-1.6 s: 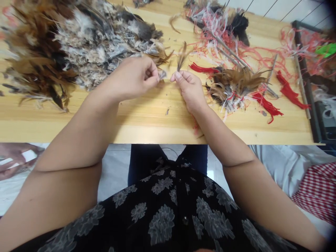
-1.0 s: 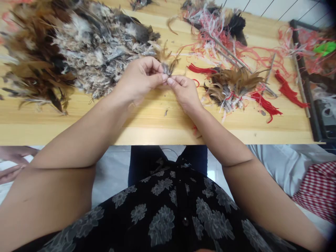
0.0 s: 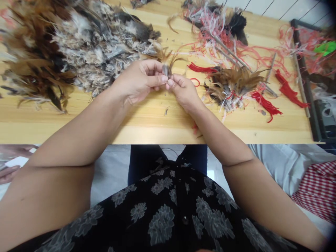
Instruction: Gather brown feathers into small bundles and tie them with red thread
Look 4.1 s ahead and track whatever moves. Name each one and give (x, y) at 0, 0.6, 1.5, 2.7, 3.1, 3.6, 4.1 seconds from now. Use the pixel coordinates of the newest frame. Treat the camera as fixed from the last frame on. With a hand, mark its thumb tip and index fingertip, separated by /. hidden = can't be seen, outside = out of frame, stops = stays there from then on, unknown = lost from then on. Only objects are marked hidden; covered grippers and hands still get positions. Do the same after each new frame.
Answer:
small bundle of brown feathers: (169, 69) (162, 58) (177, 59) (172, 61) (174, 59) (171, 60) (168, 63)
slender brown feather: hidden hidden hidden hidden hidden (143, 31) (161, 54)
left hand: (175, 83)/(165, 78) (172, 75)/(158, 74) (145, 75)/(145, 73) (148, 57)/(144, 56) (138, 80)/(137, 77) (152, 56)/(136, 58) (170, 70)/(154, 68)
right hand: (157, 76)/(165, 89) (159, 73)/(162, 84) (163, 65)/(170, 83) (162, 72)/(165, 86) (166, 70)/(166, 84) (161, 72)/(164, 84) (154, 75)/(161, 86)

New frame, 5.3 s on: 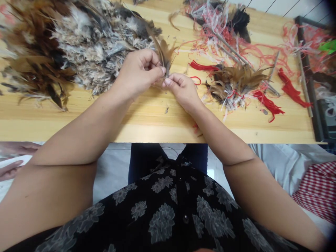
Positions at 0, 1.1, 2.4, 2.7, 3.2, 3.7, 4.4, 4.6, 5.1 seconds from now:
small bundle of brown feathers: (166, 58) (172, 56) (169, 56) (168, 56) (164, 55) (172, 55) (173, 54) (174, 54) (171, 55)
thin brown feather: hidden hidden hidden hidden hidden hidden (160, 80) (164, 70) hidden
left hand: (165, 72)/(153, 71) (143, 79)/(148, 80) (169, 73)/(160, 70) (176, 77)/(161, 77) (174, 75)/(157, 75) (142, 70)/(144, 72) (155, 84)/(147, 84) (157, 78)/(150, 78) (172, 72)/(163, 71)
right hand: (153, 75)/(162, 87) (163, 70)/(165, 82) (157, 72)/(164, 84) (155, 71)/(166, 85) (152, 69)/(161, 82) (164, 64)/(169, 83) (166, 64)/(167, 81) (166, 66)/(167, 81) (163, 67)/(165, 80)

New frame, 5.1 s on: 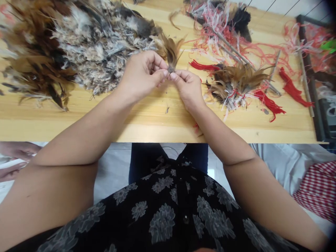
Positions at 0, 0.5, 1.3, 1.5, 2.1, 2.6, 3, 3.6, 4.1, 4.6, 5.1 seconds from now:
small bundle of brown feathers: (172, 55) (172, 57) (168, 60) (167, 61) (166, 60) (174, 51) (176, 51) (171, 57) (172, 54) (174, 54) (171, 56)
left hand: (173, 71)/(164, 71) (170, 79)/(165, 77) (177, 80)/(164, 76) (178, 80)/(164, 77) (158, 68)/(153, 66) (150, 68)/(143, 70) (149, 69)/(146, 69) (174, 74)/(162, 73) (144, 83)/(143, 85) (154, 78)/(155, 80) (177, 71)/(165, 72)

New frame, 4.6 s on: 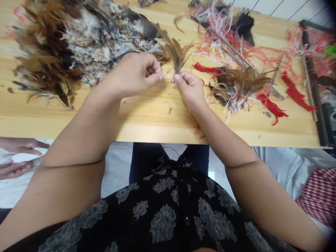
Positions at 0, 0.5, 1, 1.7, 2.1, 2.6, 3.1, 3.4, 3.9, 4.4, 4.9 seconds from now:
small bundle of brown feathers: (177, 57) (175, 58) (176, 57) (174, 59) (172, 62) (176, 55) (176, 57) (178, 57) (176, 60) stops
black feather: hidden hidden hidden hidden hidden hidden (132, 35) (158, 37) (169, 58) hidden hidden
left hand: (157, 79)/(158, 82) (181, 73)/(168, 73) (185, 70)/(168, 74) (183, 77)/(169, 77) (175, 76)/(168, 77) (135, 55)/(124, 52) (131, 41)/(120, 45) (167, 56)/(145, 59) (178, 73)/(164, 74) (181, 68)/(163, 73) (182, 74)/(168, 78)
right hand: (168, 71)/(170, 83) (162, 70)/(166, 83) (163, 69)/(168, 83) (161, 74)/(172, 88) (163, 75)/(171, 87) (167, 67)/(174, 85) (166, 67)/(173, 85) (168, 69)/(172, 84) (160, 73)/(169, 86) (164, 70)/(169, 83) (157, 73)/(169, 84)

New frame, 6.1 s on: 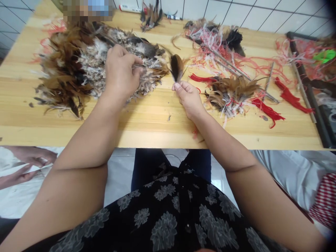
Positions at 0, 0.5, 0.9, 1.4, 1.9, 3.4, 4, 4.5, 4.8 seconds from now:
small bundle of brown feathers: (176, 69) (177, 69) (177, 69) (177, 69) (174, 73) (191, 64) (174, 77) stops
left hand: (155, 69)/(142, 67) (159, 70)/(141, 74) (153, 58)/(143, 66) (174, 76)/(160, 80) (175, 79)/(164, 81) (171, 92)/(165, 91) (163, 89)/(159, 83) (168, 87)/(160, 82) (172, 86)/(162, 86)

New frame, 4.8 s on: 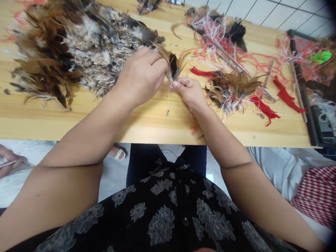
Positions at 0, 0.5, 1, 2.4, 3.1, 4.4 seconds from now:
small bundle of brown feathers: (174, 67) (175, 63) (181, 59) (179, 65) (174, 69) hidden
left hand: (171, 78)/(161, 78) (167, 77)/(165, 70) (175, 81)/(168, 83) (176, 82)/(168, 80) (186, 83)/(172, 81) (150, 68)/(151, 64)
right hand: (162, 79)/(168, 88) (167, 79)/(171, 87) (171, 72)/(174, 82) (171, 75)/(176, 87) (170, 82)/(174, 90) unknown

